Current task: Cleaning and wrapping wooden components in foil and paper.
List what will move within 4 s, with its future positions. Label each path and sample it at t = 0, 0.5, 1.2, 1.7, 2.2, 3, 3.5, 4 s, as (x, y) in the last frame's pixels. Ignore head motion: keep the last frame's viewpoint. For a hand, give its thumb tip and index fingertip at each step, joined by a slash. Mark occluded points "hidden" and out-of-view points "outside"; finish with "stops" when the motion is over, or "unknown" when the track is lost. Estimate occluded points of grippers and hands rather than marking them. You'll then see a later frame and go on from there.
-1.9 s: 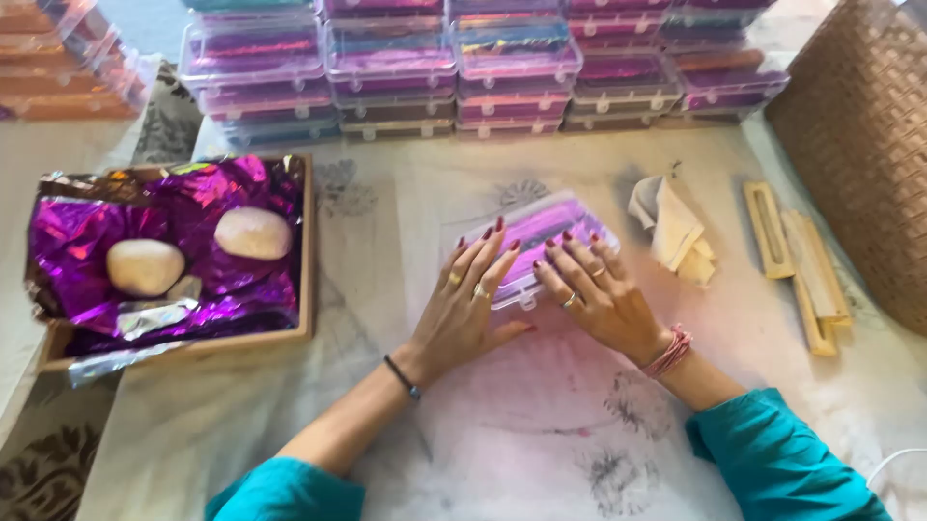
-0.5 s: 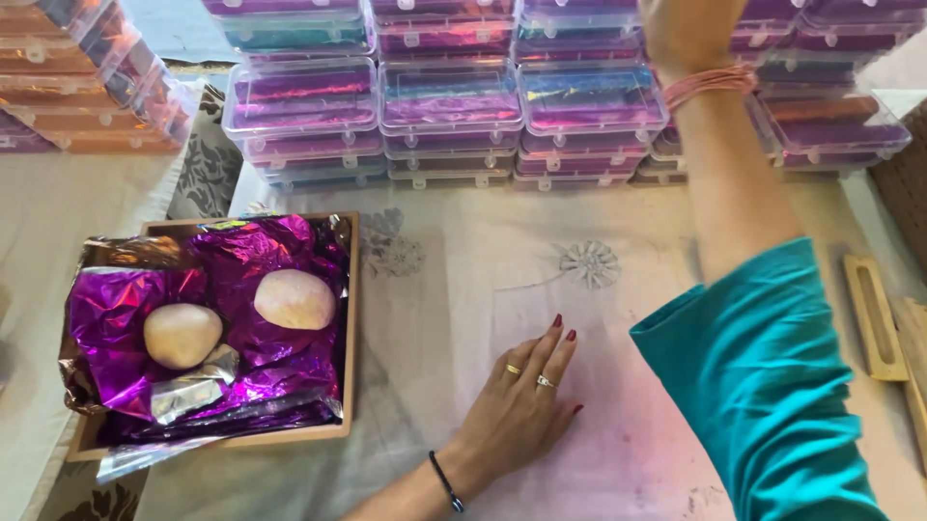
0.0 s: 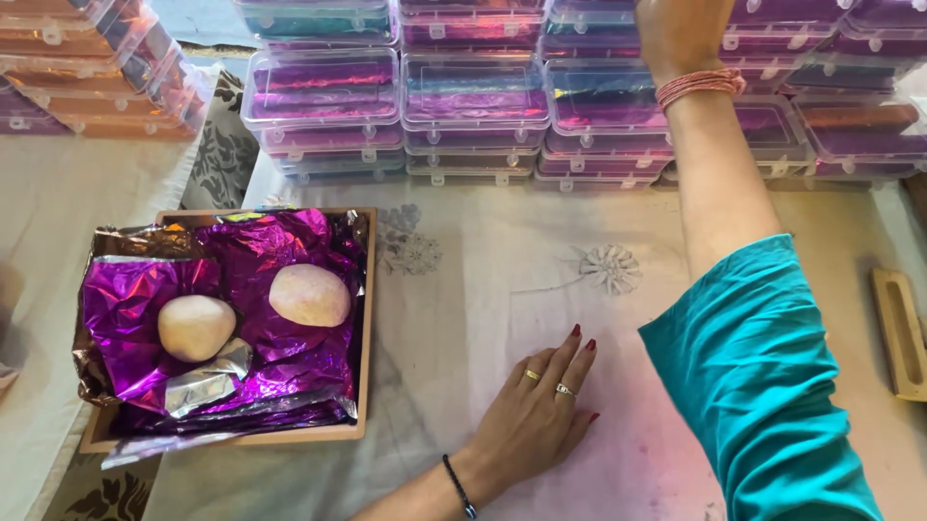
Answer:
clear plastic box with blue and purple foil rolls: (608, 98) (608, 98) (636, 83) hidden hidden hidden hidden hidden
clear plastic box with teal and purple foil rolls: (474, 91) (474, 91) (474, 91) (474, 91) (474, 91) (380, 39) hidden hidden
left hand: (593, 418)/(586, 346) (597, 421)/(592, 350) (599, 428)/(591, 354) (605, 429)/(598, 358) (611, 428)/(603, 358) (609, 434)/(604, 362) (619, 428)/(621, 392) (624, 434)/(629, 395)

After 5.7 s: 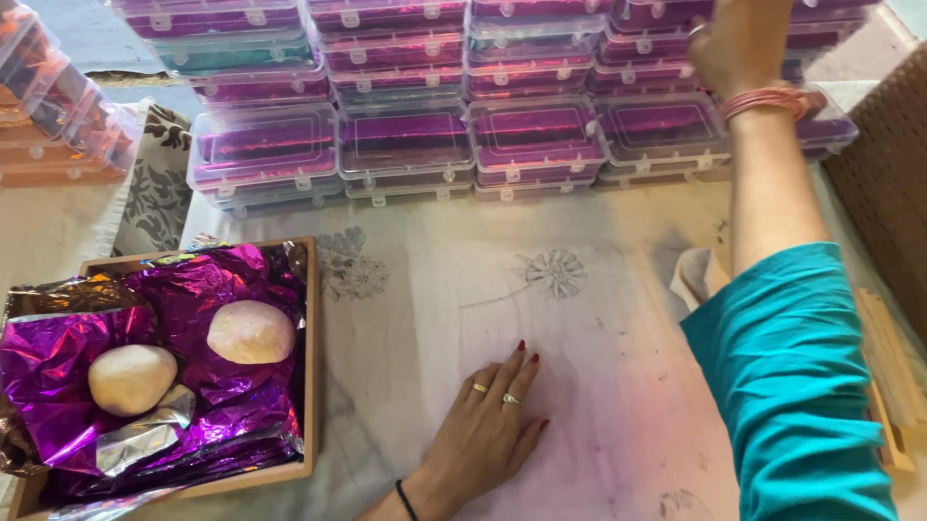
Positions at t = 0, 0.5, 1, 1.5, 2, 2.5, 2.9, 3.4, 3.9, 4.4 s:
slotted wooden piece: hidden hidden (826, 316) (718, 325) (608, 334) (512, 345) (494, 334) (476, 321) (486, 346) (499, 340)
slotted wooden piece: hidden hidden hidden hidden (663, 418) (621, 424) (635, 351) (648, 347) stops
cream wiping cloth: (698, 278) (698, 278) (698, 278) (698, 278) (698, 278) (698, 278) (698, 278) (704, 303) (504, 308) (489, 359)
left hand: (539, 425)/(528, 358) (534, 428)/(523, 362) (517, 437)/(508, 372) (525, 436)/(512, 374) (508, 405)/(451, 335) (465, 376)/(474, 340) (457, 372)/(448, 335) (456, 373)/(434, 341) (472, 388)/(449, 359) (466, 389)/(452, 357)
right hand: (698, 33)/(715, 13) (817, 140)/(846, 84) (852, 303)/(897, 284) (817, 295)/(844, 266) (580, 348)/(556, 317) (559, 345)/(577, 289) (601, 318)/(605, 264) (675, 293)/(698, 275) (515, 342)/(508, 313) (491, 398)/(476, 377)

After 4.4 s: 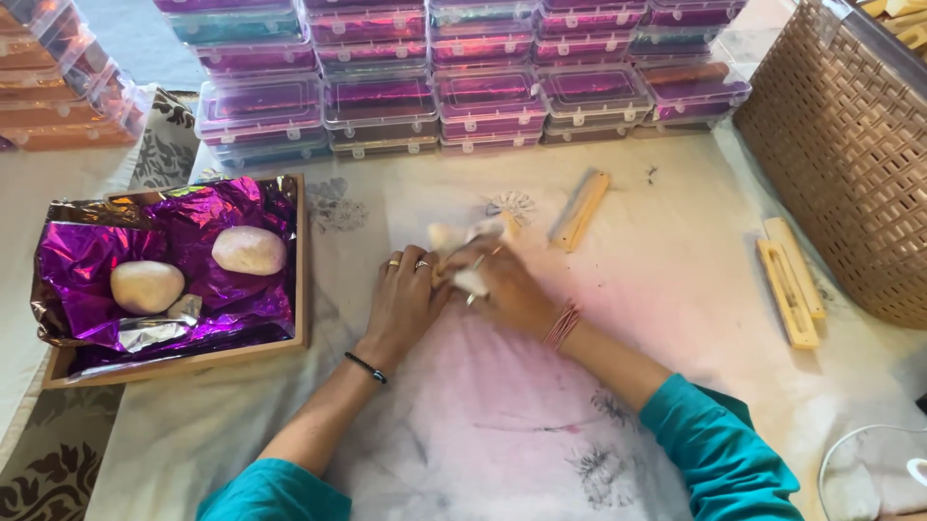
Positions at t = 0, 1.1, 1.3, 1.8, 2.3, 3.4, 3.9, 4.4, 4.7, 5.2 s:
slotted wooden piece: (475, 249) (476, 250) (484, 242) (487, 242) (483, 232) (459, 211) (473, 211) (468, 220) (477, 201) (442, 203)
cream wiping cloth: (466, 255) (488, 241) (473, 240) (470, 246) (464, 251) (507, 235) (519, 236) (515, 244) (517, 229) (487, 259)
left hand: (449, 285)/(436, 259) (453, 282)/(443, 252) (451, 282)/(442, 252) (453, 282)/(444, 254) (446, 284)/(441, 252) (542, 433)/(635, 458) unknown
right hand: (470, 290)/(456, 268) (491, 269)/(480, 239) (482, 280)/(470, 248) (489, 279)/(479, 255) (480, 293)/(468, 254) (506, 237)/(506, 215) (506, 228)/(521, 230) (507, 231)/(519, 220) (510, 221)/(512, 222) (481, 256)/(477, 234)

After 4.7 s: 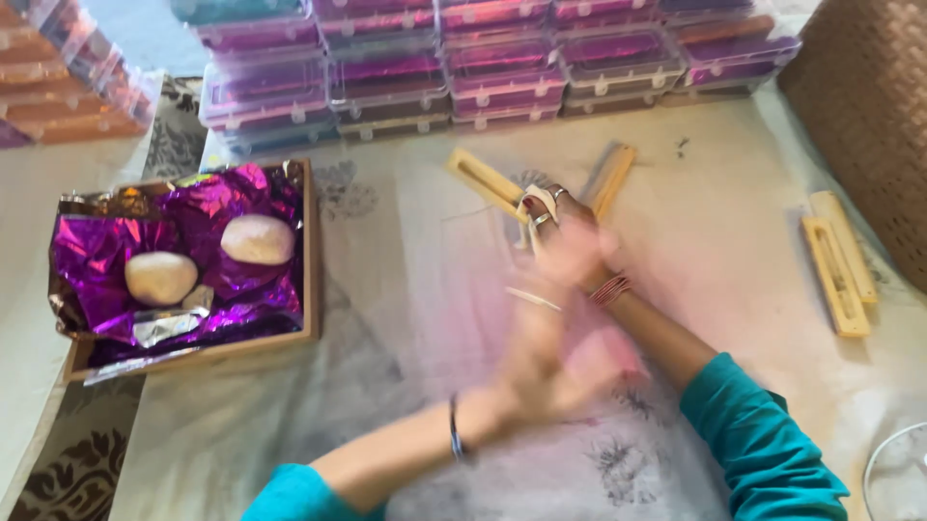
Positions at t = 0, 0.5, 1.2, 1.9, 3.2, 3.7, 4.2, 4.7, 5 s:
slotted wooden piece: (491, 182) (454, 186) (492, 247) (520, 253) (517, 247) (515, 209) (528, 208) (530, 201) (526, 235)
cream wiping cloth: (533, 213) (500, 246) (531, 184) (557, 204) (535, 198) (525, 218) (524, 223) (514, 234) (546, 210)
left hand: (626, 355)/(595, 252) (466, 207)/(487, 206) (471, 223)/(487, 266) (516, 264)/(523, 244) (521, 282)/(490, 214) (508, 260)/(496, 211) (509, 257)/(496, 247) (508, 275)/(506, 286) (521, 284)/(519, 275)
right hand: (526, 204)/(529, 205) (495, 242)/(490, 218) (506, 234)/(500, 192) (579, 178)/(552, 184) (543, 184)/(535, 182) (532, 196)/(524, 193) (557, 189)/(529, 182) (524, 215)/(518, 208) (580, 170)/(554, 170)

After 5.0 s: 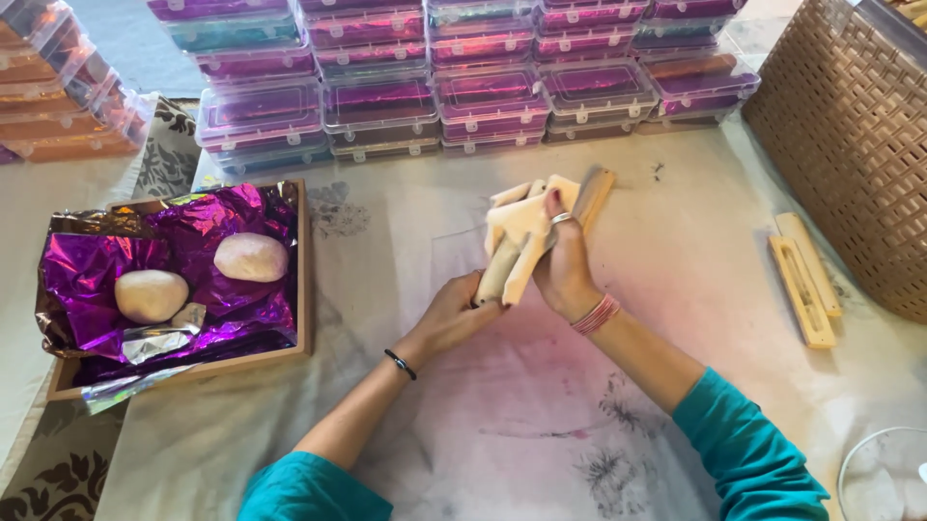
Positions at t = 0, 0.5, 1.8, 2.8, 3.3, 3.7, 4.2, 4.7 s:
slotted wooden piece: (507, 253) (530, 249) (497, 252) (485, 276) (451, 215) (401, 225) stops
slotted wooden piece: (591, 204) (591, 204) (591, 204) (591, 204) (591, 204) (591, 204) (593, 221) (514, 241)
cream wiping cloth: (526, 229) (560, 206) (532, 216) (515, 246) (640, 188) (654, 198) (651, 197) (626, 195)
left hand: (504, 300)/(502, 292) (515, 297)/(506, 285) (486, 282)/(493, 279) (473, 267)/(476, 298) (426, 234)/(422, 247) (454, 231)/(426, 197) (569, 244)/(565, 212) (471, 262)/(467, 227)
right hand: (556, 192)/(532, 191) (588, 184)/(554, 190) (531, 223)/(545, 193) (491, 284)/(492, 253) (666, 165)/(649, 168) (698, 166)/(672, 158) (689, 165)/(662, 163) (647, 169)/(644, 160)

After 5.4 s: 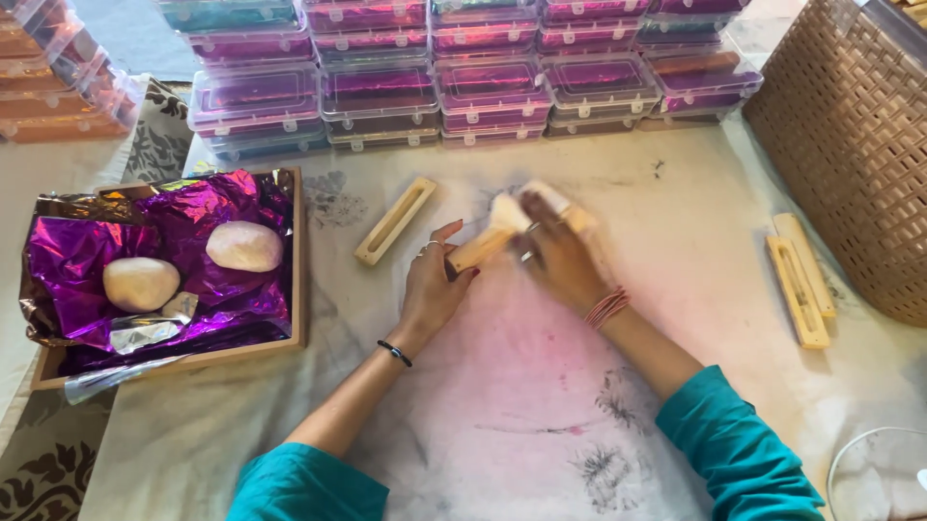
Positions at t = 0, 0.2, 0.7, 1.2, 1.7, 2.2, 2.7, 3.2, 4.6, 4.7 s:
slotted wooden piece: (490, 243) (498, 236) (477, 232) (457, 229) (481, 272) (489, 251) (493, 228) (495, 254) (491, 234) (486, 240)
cream wiping cloth: (536, 214) (494, 251) (508, 237) (515, 220) (505, 221) (524, 243) (526, 218) (534, 226) (523, 201) (520, 217)
left hand: (476, 270)/(456, 221) (476, 281)/(458, 222) (477, 263)/(466, 226) (436, 228)/(434, 212) (463, 239)/(486, 235) (464, 245)/(486, 254) (497, 269)/(462, 227) (487, 273)/(475, 244) (483, 256)/(469, 241) (476, 251)/(472, 240)
right hand: (526, 237)/(527, 205) (464, 294)/(458, 251) (491, 272)/(478, 230) (522, 240)/(512, 212) (514, 254)/(495, 234) (504, 271)/(488, 241) (530, 223)/(533, 207) (511, 267)/(501, 244) (529, 234)/(522, 210) (489, 263)/(483, 235)

